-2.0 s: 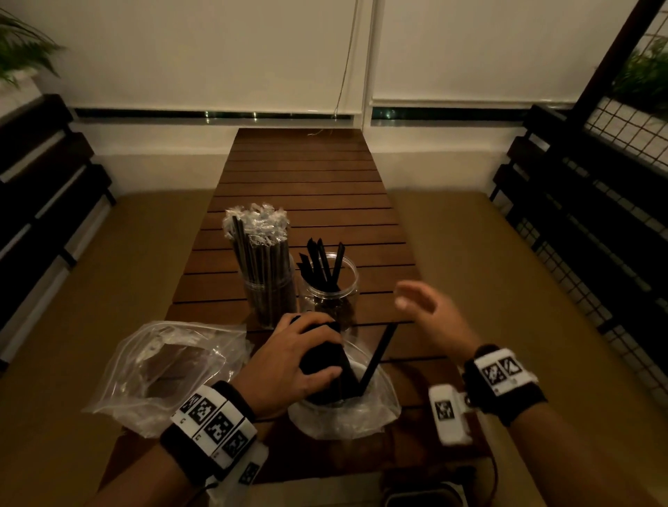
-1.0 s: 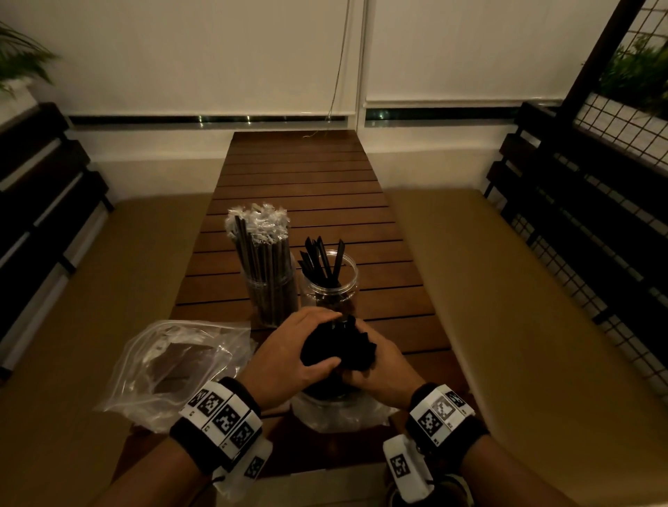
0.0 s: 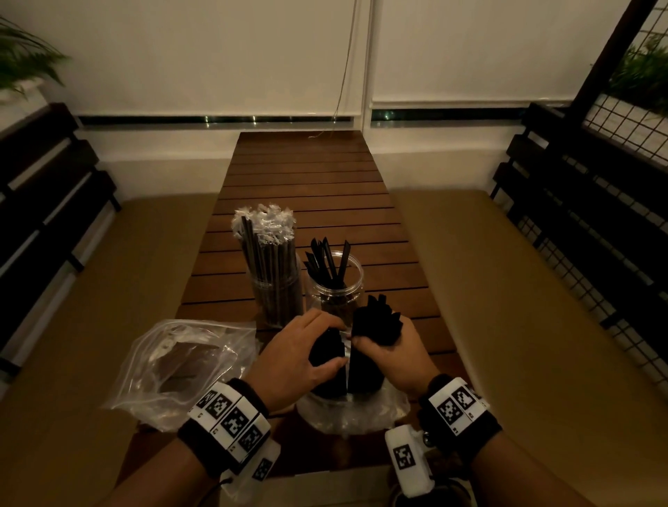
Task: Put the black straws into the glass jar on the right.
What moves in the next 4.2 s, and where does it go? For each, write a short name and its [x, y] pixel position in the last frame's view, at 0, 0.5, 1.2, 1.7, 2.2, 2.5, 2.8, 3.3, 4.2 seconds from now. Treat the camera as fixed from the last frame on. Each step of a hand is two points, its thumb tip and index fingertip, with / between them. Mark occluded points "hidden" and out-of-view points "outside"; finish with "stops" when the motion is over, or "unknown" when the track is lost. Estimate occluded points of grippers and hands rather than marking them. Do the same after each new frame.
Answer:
bundle of black straws: [372, 343] [413, 234] [352, 239] [349, 256] [344, 272] hidden hidden hidden hidden
right hand: [353, 339]/[354, 328] [403, 216]/[410, 200] [339, 230]/[345, 225] [335, 250]/[345, 231] [336, 249]/[357, 210] [302, 260]/[293, 227] [329, 229]/[324, 221] [304, 285]/[315, 232] [326, 252]/[328, 243]

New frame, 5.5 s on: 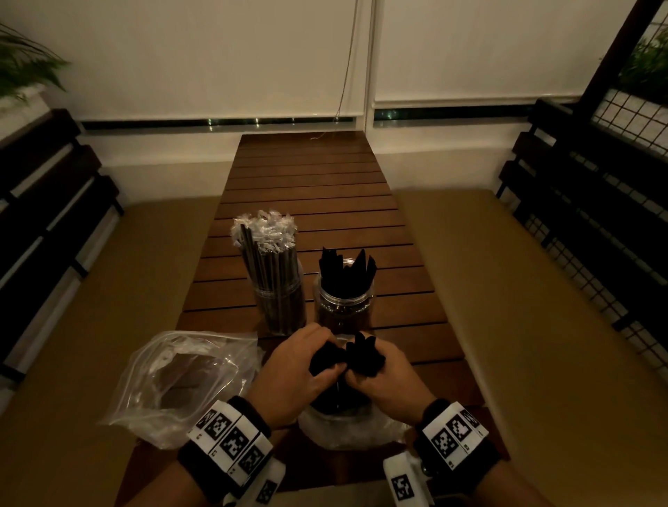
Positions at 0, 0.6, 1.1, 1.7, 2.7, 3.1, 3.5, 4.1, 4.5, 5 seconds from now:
bundle of black straws: [360, 368] [410, 282] [385, 198] [353, 239] [336, 271] hidden hidden hidden hidden hidden
bundle of black straws: [327, 373] [324, 370] [327, 370] [327, 367] [324, 367] [322, 362] [337, 358] [347, 360] [386, 329] [437, 273]
left hand: [346, 366]/[341, 353] [344, 356]/[339, 349] [347, 358]/[344, 348] [349, 358]/[345, 349] [347, 356]/[344, 347] [340, 346]/[336, 333] [363, 354]/[341, 305] [326, 312]/[334, 283] [333, 298]/[324, 273] [355, 303]/[340, 256]
right hand: [341, 371]/[341, 360] [404, 247]/[404, 240] [372, 171]/[389, 160] [332, 226]/[337, 221] [314, 265]/[322, 249] [346, 356]/[333, 321] [319, 378]/[325, 311] [333, 349]/[340, 322] [374, 309]/[390, 295] [425, 249]/[439, 235]

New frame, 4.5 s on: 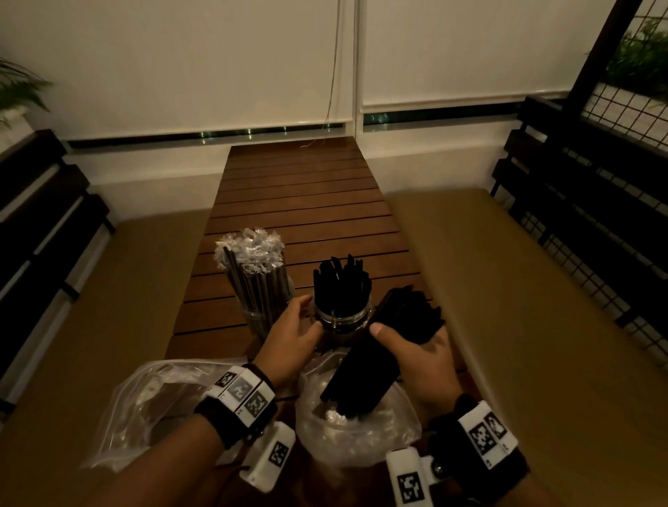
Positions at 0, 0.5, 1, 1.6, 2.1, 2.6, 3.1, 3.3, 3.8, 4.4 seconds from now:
bundle of black straws: [381, 350] [431, 290] [417, 282] [405, 256] [392, 259] [374, 254] [411, 258] [399, 264] [383, 261] [386, 247]
left hand: [325, 317]/[315, 290] [349, 321]/[331, 272] [357, 336]/[337, 285] [345, 334]/[342, 300] [346, 331]/[330, 283] [348, 327]/[329, 287] [346, 323]/[330, 286] [346, 324]/[332, 284] [348, 330]/[333, 284] [348, 330]/[331, 281]
right hand: [367, 331]/[384, 312] [417, 266]/[432, 248] [401, 265]/[407, 260] [393, 226]/[422, 218] [391, 227]/[402, 220] [360, 238]/[365, 219] [388, 235]/[403, 209] [376, 242]/[388, 221] [370, 233]/[391, 224] [364, 222]/[387, 205]

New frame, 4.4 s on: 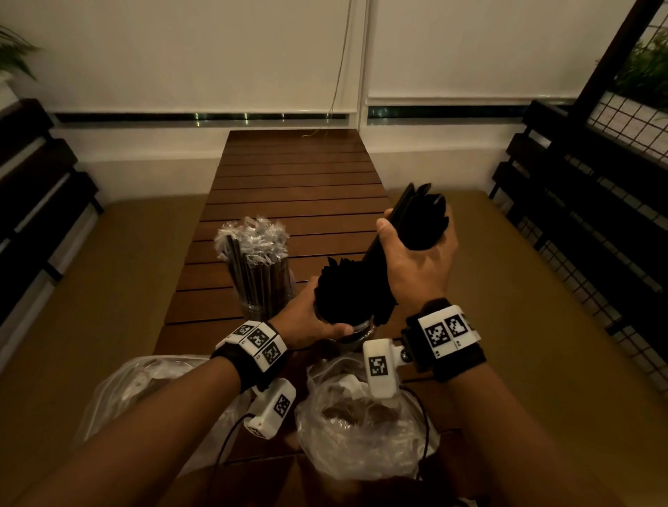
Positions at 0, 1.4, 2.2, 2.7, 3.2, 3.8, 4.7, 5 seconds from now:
bundle of black straws: [402, 247] [377, 286] [396, 285] [397, 287] [407, 243] [406, 254] [399, 254] [398, 252]
left hand: [353, 330]/[335, 278] [361, 289]/[362, 264] [363, 300]/[346, 246] [364, 306]/[336, 245] [357, 320]/[323, 246] [361, 330]/[335, 254] [362, 321]/[338, 262] [362, 320]/[344, 269]
right hand: [380, 218]/[405, 202] [350, 274]/[364, 263] [373, 266]/[380, 254] [383, 262]/[386, 258] [385, 219]/[401, 203] [401, 204]/[421, 208] [381, 216]/[408, 209] [371, 231]/[395, 220]

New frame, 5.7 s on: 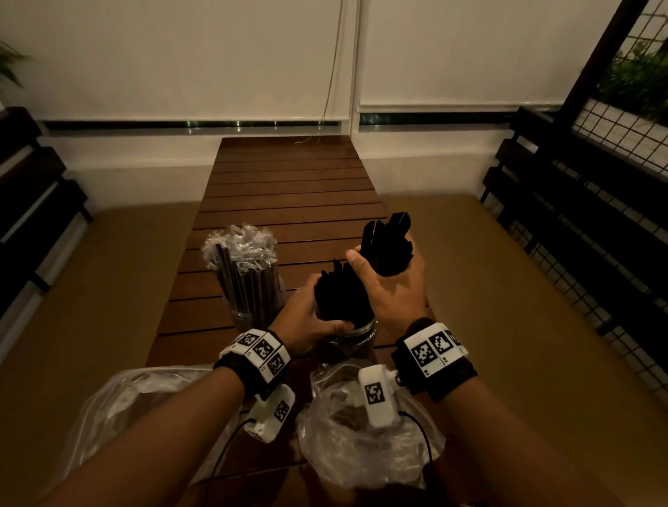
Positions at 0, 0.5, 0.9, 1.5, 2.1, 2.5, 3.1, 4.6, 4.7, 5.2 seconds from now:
bundle of black straws: [380, 263] [370, 268] [358, 272] [346, 290] [342, 292] hidden hidden hidden hidden hidden
left hand: [353, 324]/[337, 285] [357, 328]/[338, 278] [357, 328]/[344, 283] [353, 330]/[353, 283] [359, 333]/[348, 278] [361, 332]/[343, 276] [358, 331]/[337, 271] [360, 334]/[345, 276] [361, 331]/[341, 277] [354, 338]/[334, 274]
right hand: [350, 251]/[370, 238] [346, 258]/[359, 246] [335, 274]/[346, 261] [310, 240]/[317, 222] [303, 254]/[308, 231] [325, 273]/[318, 268] [318, 262]/[313, 246] [336, 314]/[352, 274] [338, 314]/[353, 269] [347, 285]/[341, 269]

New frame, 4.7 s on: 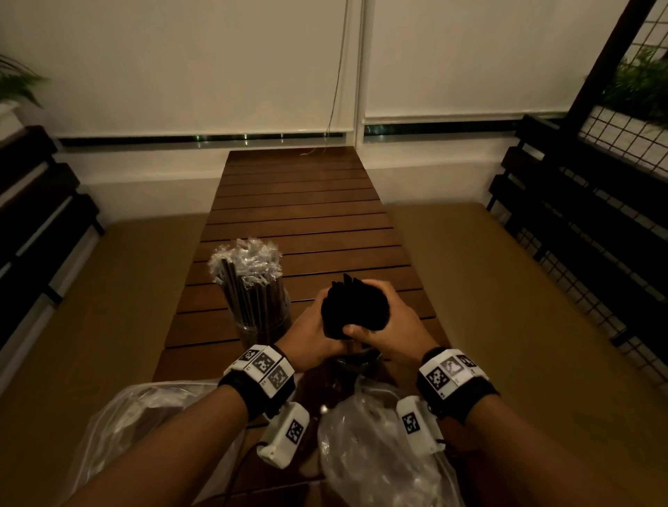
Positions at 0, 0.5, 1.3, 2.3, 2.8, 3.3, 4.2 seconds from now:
clear glass jar: [353, 360] [349, 358] [351, 353] [348, 355] [345, 356] [349, 340] [348, 345]
clear plastic bag: [384, 451] [384, 451] [384, 451] [384, 451] [384, 451] [384, 451] [355, 460]
left hand: [366, 345]/[347, 289] [360, 352]/[339, 286] [365, 348]/[350, 291] [366, 349]/[355, 294] [364, 345]/[351, 291] [365, 337]/[344, 284] [290, 405]/[285, 362]
right hand: [343, 327]/[358, 282] [352, 298]/[346, 282] [348, 277]/[347, 243] [320, 298]/[326, 283] [316, 311]/[325, 285] [345, 288]/[341, 271] outside/[339, 415]

